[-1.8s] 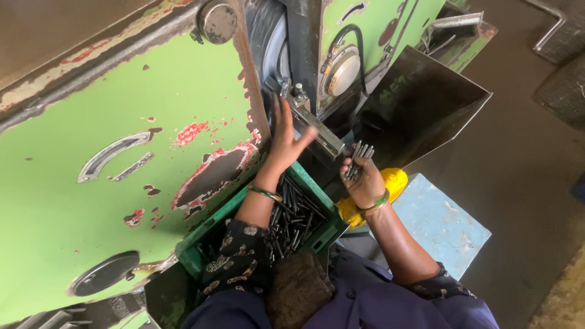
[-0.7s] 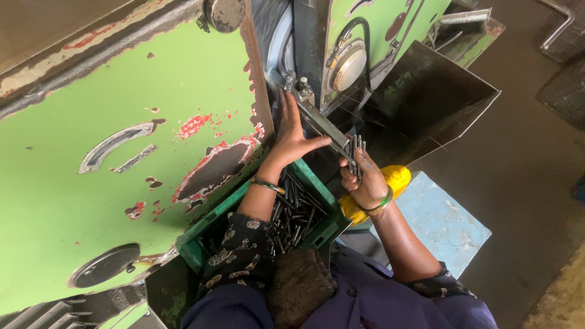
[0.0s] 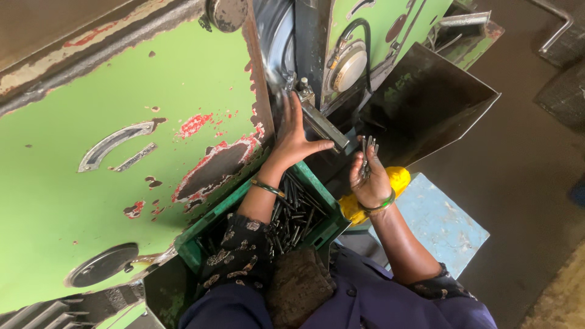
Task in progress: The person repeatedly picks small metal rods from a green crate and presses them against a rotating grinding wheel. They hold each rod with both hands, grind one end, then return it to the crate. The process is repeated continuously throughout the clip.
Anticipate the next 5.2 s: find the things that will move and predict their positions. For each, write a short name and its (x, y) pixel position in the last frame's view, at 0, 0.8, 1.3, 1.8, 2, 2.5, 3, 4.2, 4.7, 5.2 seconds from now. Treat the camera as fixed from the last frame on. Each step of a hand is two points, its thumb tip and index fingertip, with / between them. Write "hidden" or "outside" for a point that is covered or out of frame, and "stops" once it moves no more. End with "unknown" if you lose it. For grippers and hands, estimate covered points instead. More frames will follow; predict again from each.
left hand: (331, 146)/(290, 92) (316, 124)/(290, 92) (321, 128)/(291, 91) (331, 146)/(291, 92) (324, 132)/(292, 91) (314, 121)/(294, 93) (330, 142)/(291, 91) (317, 124)/(293, 91) (332, 145)/(291, 91) (313, 118)/(293, 90)
right hand: (373, 148)/(362, 139) (363, 161)/(350, 146) (363, 150)/(350, 141) (359, 153)/(345, 138) (358, 152)/(347, 136) (363, 154)/(351, 150) (358, 153)/(351, 157) (373, 148)/(360, 136) (358, 155)/(345, 144) (367, 148)/(362, 139)

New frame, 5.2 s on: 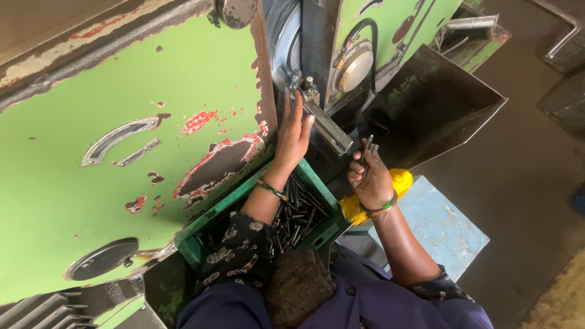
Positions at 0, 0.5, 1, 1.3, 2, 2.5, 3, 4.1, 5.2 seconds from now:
bunch of small metal rods: (368, 152) (369, 154) (363, 154) (358, 161) (360, 160) (362, 161) (365, 161) (362, 160) (348, 154)
left hand: (316, 119)/(297, 89) (331, 139)/(296, 90) (317, 120)/(295, 90) (327, 131)/(295, 88) (314, 117)/(296, 91) (328, 134)/(296, 90) (318, 120)/(298, 90) (334, 146)/(295, 90) (334, 142)/(296, 90)
right hand: (369, 150)/(364, 141) (374, 151)/(363, 145) (369, 158)/(356, 136) (360, 160)/(349, 136) (365, 150)/(356, 136) (367, 153)/(361, 142) (371, 150)/(364, 155) (369, 152)/(363, 137) (361, 154)/(357, 155)

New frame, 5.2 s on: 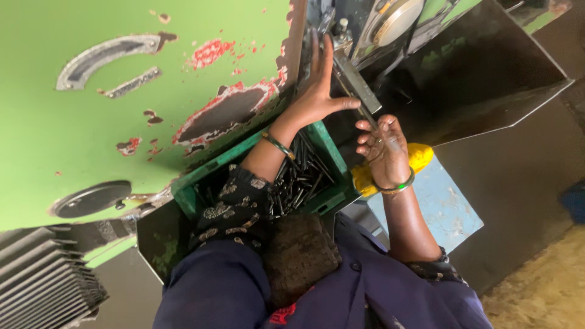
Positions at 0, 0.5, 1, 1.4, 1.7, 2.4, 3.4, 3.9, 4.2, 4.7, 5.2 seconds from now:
bunch of small metal rods: hidden hidden hidden hidden hidden hidden hidden hidden (312, 170) (391, 135) (390, 124)
left hand: (358, 106)/(324, 36) (353, 80)/(324, 36) (359, 86)/(332, 36) (355, 76)/(334, 34) (350, 72)/(334, 32) (353, 69)/(336, 28) (357, 70)/(338, 27) (357, 71)/(339, 26) (355, 72)/(337, 30) (351, 74)/(332, 30) (359, 101)/(325, 31)
right hand: (386, 124)/(382, 125) (364, 140)/(360, 140) (325, 171)/(321, 161) (292, 211)/(266, 204) (285, 207)/(273, 201) (278, 204)/(276, 199) (307, 187)/(305, 178) (296, 146)/(294, 144) (312, 188)/(306, 178) (389, 137)/(375, 129) (391, 122)/(383, 127)

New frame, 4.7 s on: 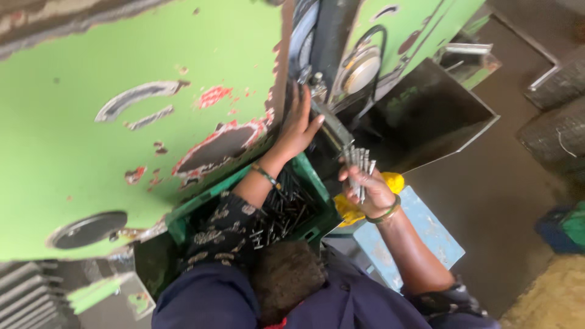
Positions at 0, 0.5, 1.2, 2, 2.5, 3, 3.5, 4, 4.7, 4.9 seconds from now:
bunch of small metal rods: (358, 167) (358, 159) (356, 158) (356, 159) (359, 159) (363, 159) (362, 155) (356, 159) stops
left hand: (322, 118)/(304, 84) (330, 140)/(298, 85) (326, 140)/(297, 86) (330, 143)/(296, 85) (315, 115)/(298, 85) (325, 132)/(298, 85) (316, 117)/(299, 85) (327, 138)/(297, 86) (331, 143)/(299, 85) (328, 135)/(299, 84)
right hand: (357, 169)/(345, 163) (359, 157)/(352, 162) (359, 150)/(352, 148) (358, 156)/(351, 161) (361, 151)/(356, 147) (368, 152)/(362, 144) (366, 159)/(354, 140) (359, 152)/(347, 143) stops

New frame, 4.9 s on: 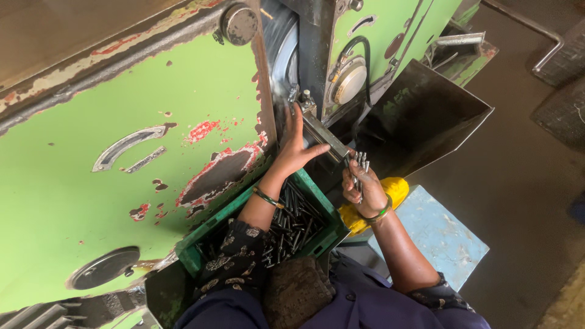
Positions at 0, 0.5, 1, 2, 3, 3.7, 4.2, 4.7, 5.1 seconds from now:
left hand: (328, 147)/(293, 102) (314, 131)/(294, 104) (328, 149)/(293, 102) (320, 137)/(293, 101) (316, 133)/(293, 103) (324, 142)/(293, 102) (315, 132)/(293, 103) (332, 156)/(292, 103) (310, 126)/(293, 102)
right hand: (355, 161)/(346, 151) (360, 161)/(353, 160) (356, 162)/(350, 166) (374, 157)/(360, 149) (364, 159)/(359, 151) (379, 156)/(368, 151) (373, 162)/(359, 145) (363, 159)/(347, 147) (365, 158)/(360, 146)

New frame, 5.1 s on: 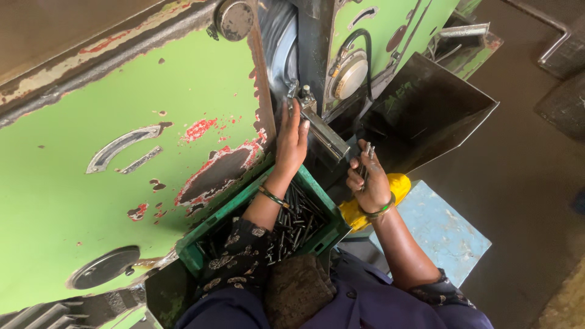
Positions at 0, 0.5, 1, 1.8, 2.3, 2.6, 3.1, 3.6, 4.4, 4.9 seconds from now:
left hand: (311, 123)/(293, 98) (327, 142)/(293, 98) (316, 127)/(294, 98) (331, 149)/(293, 99) (324, 134)/(293, 97) (326, 138)/(294, 97) (312, 125)/(294, 99) (329, 144)/(293, 98) (326, 138)/(293, 97) (314, 127)/(293, 99)
right hand: (366, 155)/(361, 143) (368, 153)/(366, 141) (373, 152)/(362, 150) (359, 160)/(354, 162) (362, 153)/(349, 143) (363, 153)/(349, 140) (364, 155)/(355, 157) (355, 160)/(355, 161) (378, 155)/(372, 150) (370, 157)/(355, 141)

